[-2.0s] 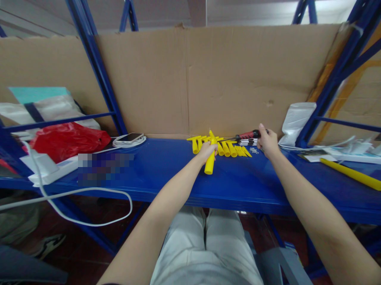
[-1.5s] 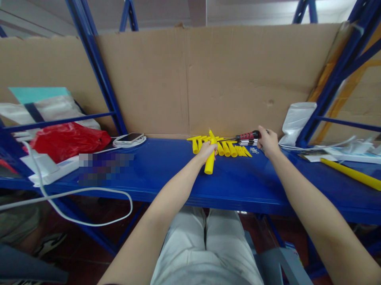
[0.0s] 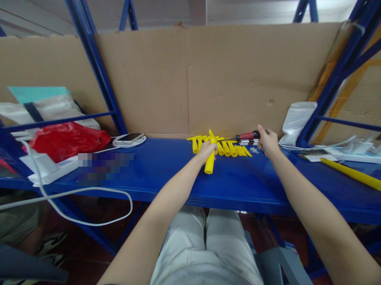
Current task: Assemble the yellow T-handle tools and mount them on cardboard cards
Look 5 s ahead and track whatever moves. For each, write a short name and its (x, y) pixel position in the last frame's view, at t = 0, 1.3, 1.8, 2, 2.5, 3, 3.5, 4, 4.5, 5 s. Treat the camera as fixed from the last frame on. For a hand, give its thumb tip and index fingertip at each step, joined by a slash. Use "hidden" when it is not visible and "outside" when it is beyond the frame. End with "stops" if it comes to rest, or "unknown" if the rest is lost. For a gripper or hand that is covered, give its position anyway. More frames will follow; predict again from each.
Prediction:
yellow T-handle tool: (211, 156) (211, 156) (212, 156) (212, 156) (212, 155) (218, 157) stops
red and black screwdriver: (245, 136) (245, 136) (247, 137) (246, 140) (223, 157) stops
left hand: (217, 149)/(217, 146) (217, 149)/(217, 147) (217, 149)/(217, 146) (217, 149)/(218, 146) (218, 148)/(218, 143) (225, 152)/(228, 149) (228, 154)/(230, 150) (223, 152)/(225, 148) (223, 152)/(226, 148) (226, 150)/(227, 149)
right hand: (255, 124)/(260, 132) (257, 125)/(259, 132) (261, 126)/(263, 130) (256, 128)/(259, 132) (230, 156)/(235, 156) (230, 145)/(232, 145) (232, 145)/(233, 145) (255, 145)/(255, 147) (257, 147)/(256, 149) (253, 137)/(252, 140)

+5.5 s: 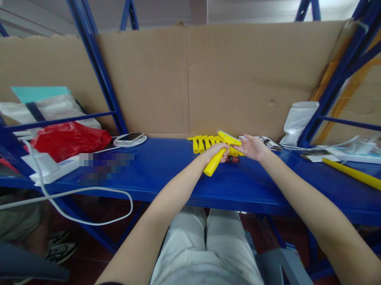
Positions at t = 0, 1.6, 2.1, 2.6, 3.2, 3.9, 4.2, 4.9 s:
red and black screwdriver: (228, 159) (228, 159) (228, 159) (228, 159) (226, 158) (250, 142) (253, 138) (250, 132)
right hand: (243, 135)/(233, 136) (263, 140)/(253, 141) (240, 145)/(243, 147) (230, 164)/(234, 162) (233, 159)/(236, 159) (256, 125)/(264, 131) (266, 121)/(272, 129) (269, 118)/(271, 129)

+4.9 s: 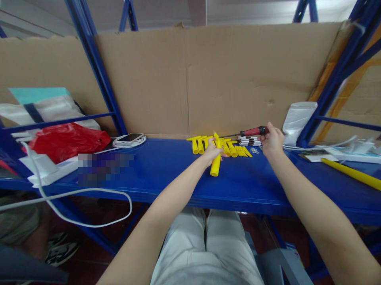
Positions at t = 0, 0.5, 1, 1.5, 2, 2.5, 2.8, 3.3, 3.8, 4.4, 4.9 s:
red and black screwdriver: (249, 132) (249, 132) (245, 134) stops
right hand: (267, 119)/(270, 130) (265, 120)/(270, 128) (259, 123)/(262, 130) (255, 124)/(261, 130) stops

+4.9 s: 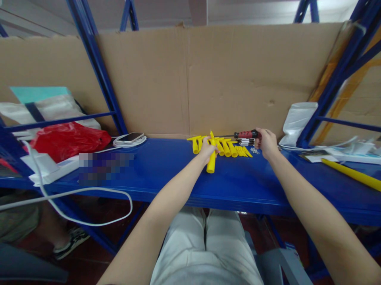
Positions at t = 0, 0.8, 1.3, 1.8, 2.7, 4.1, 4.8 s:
right hand: (254, 125)/(258, 132) (256, 124)/(260, 131) (257, 124)/(261, 130) (257, 123)/(261, 131) (259, 123)/(263, 131) (261, 123)/(262, 130) (262, 121)/(264, 131)

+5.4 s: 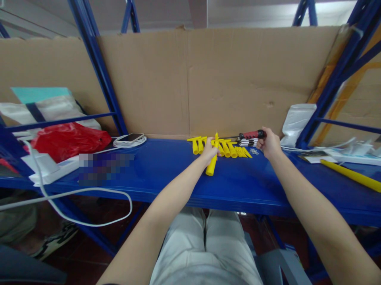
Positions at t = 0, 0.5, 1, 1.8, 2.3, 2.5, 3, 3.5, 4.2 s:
red and black screwdriver: (249, 135) (252, 138) (241, 146) (226, 161) stops
left hand: (219, 152)/(215, 137) (220, 152)/(216, 137) (220, 152)/(217, 136) (225, 155)/(227, 139) (230, 157)/(232, 141) (227, 155)/(229, 139) (225, 152)/(224, 137) (225, 153)/(224, 138) (229, 149)/(226, 136)
right hand: (262, 123)/(264, 133) (265, 125)/(266, 132) (246, 133)/(250, 140) (229, 146)/(233, 146) (231, 143)/(235, 144) (231, 143)/(235, 144) (258, 147)/(256, 150) (258, 151)/(256, 153) (248, 134)/(245, 141)

